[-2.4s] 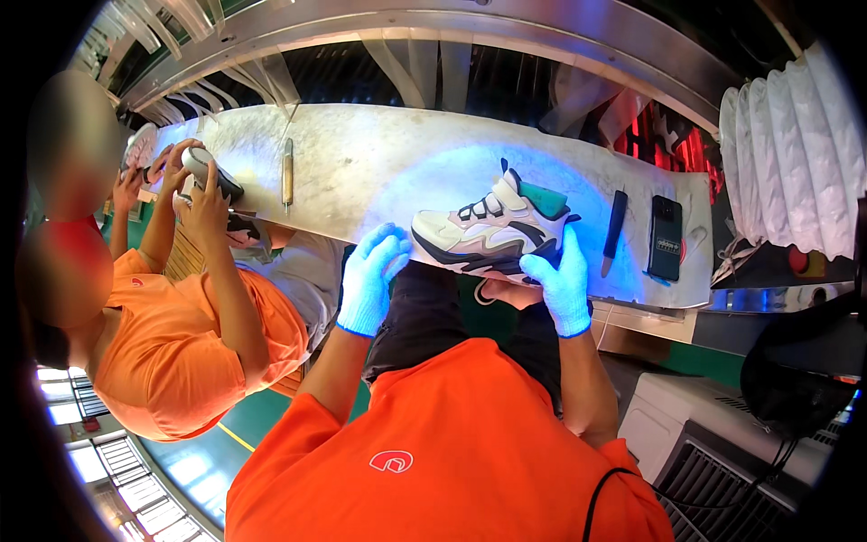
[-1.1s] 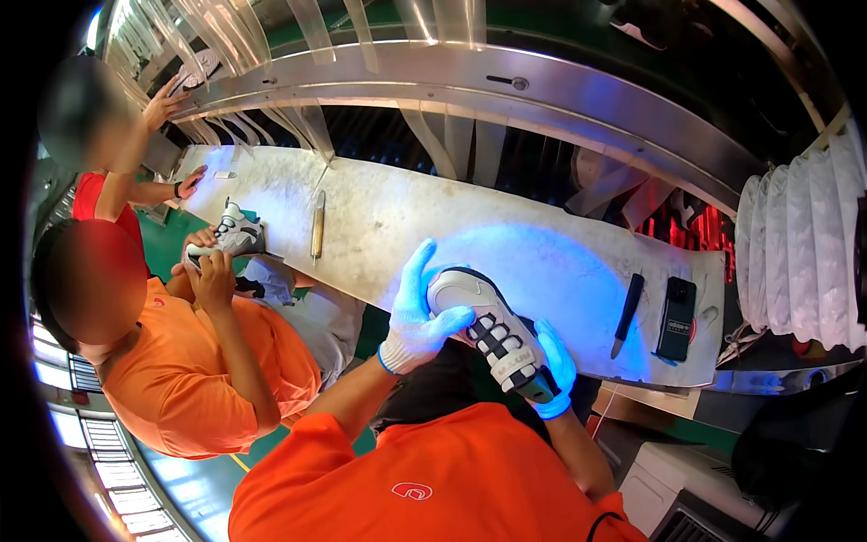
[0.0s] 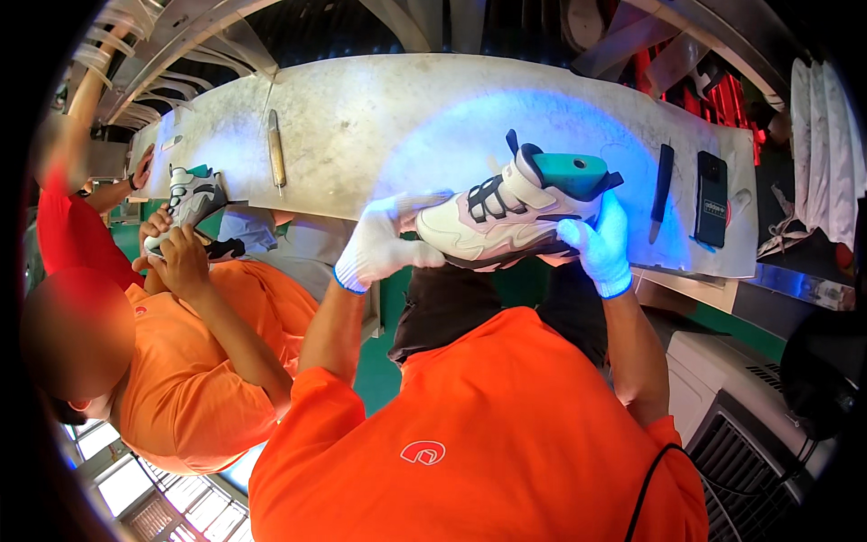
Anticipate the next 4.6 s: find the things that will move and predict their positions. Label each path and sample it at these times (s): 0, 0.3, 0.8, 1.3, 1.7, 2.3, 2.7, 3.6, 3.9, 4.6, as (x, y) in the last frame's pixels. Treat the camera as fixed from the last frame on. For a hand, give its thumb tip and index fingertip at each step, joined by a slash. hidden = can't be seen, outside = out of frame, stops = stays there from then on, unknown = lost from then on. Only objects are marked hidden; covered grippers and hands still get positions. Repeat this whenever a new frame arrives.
white and black sneaker with sole on green last: (512, 214) (514, 214) (518, 213) (521, 207) (536, 193) (531, 195) (533, 205) (531, 150) (529, 150) (531, 186)
black-handled knife tool: (661, 191) (661, 191) (661, 191) (661, 191) (661, 191) (661, 191) (661, 191) (604, 223) (590, 215) (652, 217)
left hand: (445, 267)/(447, 197) (458, 272)/(451, 191) (474, 278)/(445, 190) (483, 269)/(447, 185) (529, 247)/(493, 161) (517, 234)/(488, 155) (512, 240)/(489, 164) (505, 191)/(487, 119) (505, 192)/(485, 121) (501, 232)/(493, 179)
right hand: (558, 222)/(563, 179) (557, 224)/(557, 184) (551, 223)/(553, 192) (550, 215)/(557, 187) (549, 208)/(556, 190) (569, 246)/(556, 205) (555, 256)/(552, 226) (587, 224)/(596, 219) (573, 217)/(585, 211) (545, 211)/(549, 171)

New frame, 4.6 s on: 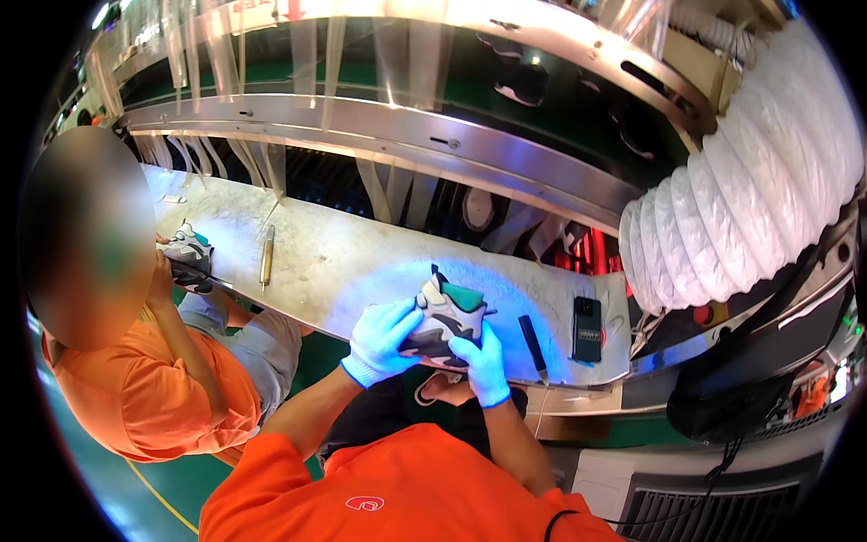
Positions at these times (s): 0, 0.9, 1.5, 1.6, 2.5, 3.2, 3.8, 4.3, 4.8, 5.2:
white and black sneaker with sole on green last: (444, 322) outside hidden hidden hidden hidden hidden hidden hidden hidden
white shoe upper on green last: hidden hidden hidden hidden hidden (438, 327) (411, 325) (408, 333) (422, 319) (459, 333)
black shoe sole with pink tread: (634, 133) (634, 133) (634, 133) (634, 133) (634, 133) (634, 133) (572, 230) (513, 308) (476, 341) (466, 391)
left hand: (421, 352)/(420, 311) (403, 312)/(392, 294) (392, 316)/(381, 298) (402, 316)/(392, 299) (411, 311)/(402, 297) (442, 356)/(426, 318) (425, 363)/(388, 318) (408, 400)/(383, 349) (407, 357)/(423, 341) (457, 357)/(452, 325)
right hand: (453, 341)/(459, 317) outside (464, 224)/(478, 213) (494, 206)/(512, 198) (557, 222)/(562, 222) (543, 196)/(560, 158) (613, 132)/(619, 128) (487, 376)/(486, 370) (484, 391)/(483, 371) (488, 383)/(496, 357)

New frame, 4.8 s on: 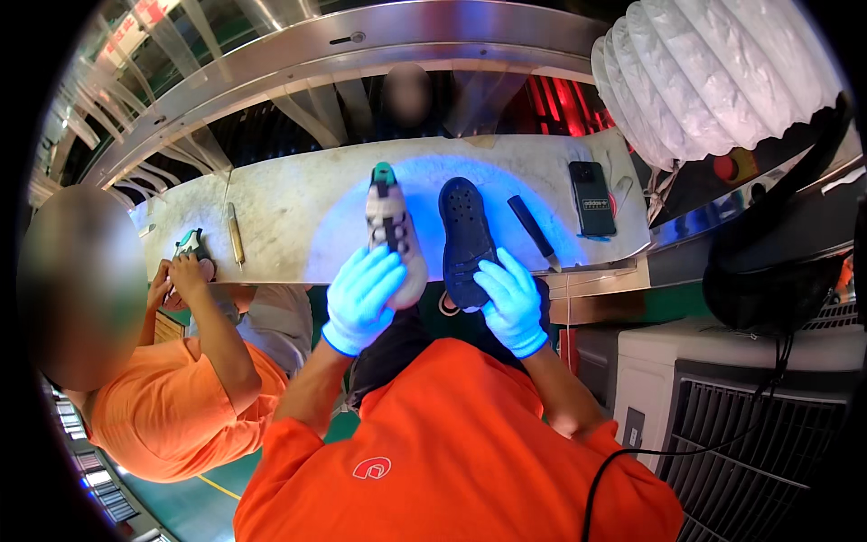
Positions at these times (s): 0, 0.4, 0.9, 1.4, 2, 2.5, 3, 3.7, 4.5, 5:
white shoe upper on green last: (393, 237) (427, 243) (434, 266) (433, 270) (431, 269) (425, 271) (421, 271) (419, 269) (390, 265) (390, 261)
black shoe sole with pink tread: (466, 241) (458, 309) (457, 314) (454, 324) (451, 321) (438, 325) (426, 327) (416, 321) (383, 312) (381, 308)
left hand: (392, 284)/(399, 262) (435, 271)/(416, 237) (441, 329)/(430, 309) (449, 334)/(425, 325) (450, 327)/(426, 329) (430, 334)/(422, 291) (428, 346)/(415, 281) (415, 342)/(405, 283) (352, 304)/(346, 271) (366, 303)/(351, 269)
right hand: (490, 295)/(481, 273) (476, 293)/(478, 260) (466, 316)/(472, 290) (453, 332)/(467, 316) (452, 329)/(466, 314) (436, 334)/(469, 272) (420, 342)/(441, 275) (408, 331)/(431, 276) (385, 329)/(408, 280) (382, 319)/(401, 274)

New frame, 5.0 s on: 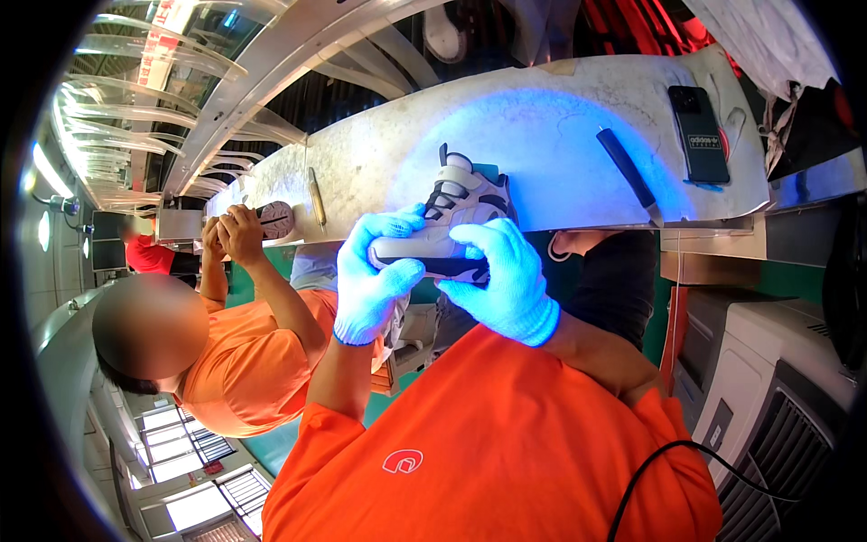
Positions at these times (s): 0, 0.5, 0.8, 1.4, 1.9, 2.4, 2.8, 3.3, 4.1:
white shoe upper on green last: (447, 217) (446, 215) (447, 211) (452, 205) (448, 206) (444, 198) (449, 198) (456, 194) (456, 193)
black shoe sole with pink tread: (440, 268) (440, 266) (438, 262) (441, 252) (440, 252) (431, 238) (444, 241) (448, 235) (448, 232)
left hand: (417, 265)/(405, 228) (414, 264)/(404, 232) (422, 268)/(407, 224) (425, 252)/(406, 215) (415, 263)/(398, 223) (430, 253)/(396, 210) (426, 243)/(396, 202) (432, 244)/(403, 202) (433, 246)/(404, 201)
right hand: (445, 279)/(456, 232) (443, 278)/(455, 230) (438, 275)/(449, 217) (453, 277)/(476, 244) (450, 268)/(470, 232) (437, 256)/(450, 210) (462, 266)/(484, 231) (467, 252)/(490, 230) (465, 248)/(486, 211)

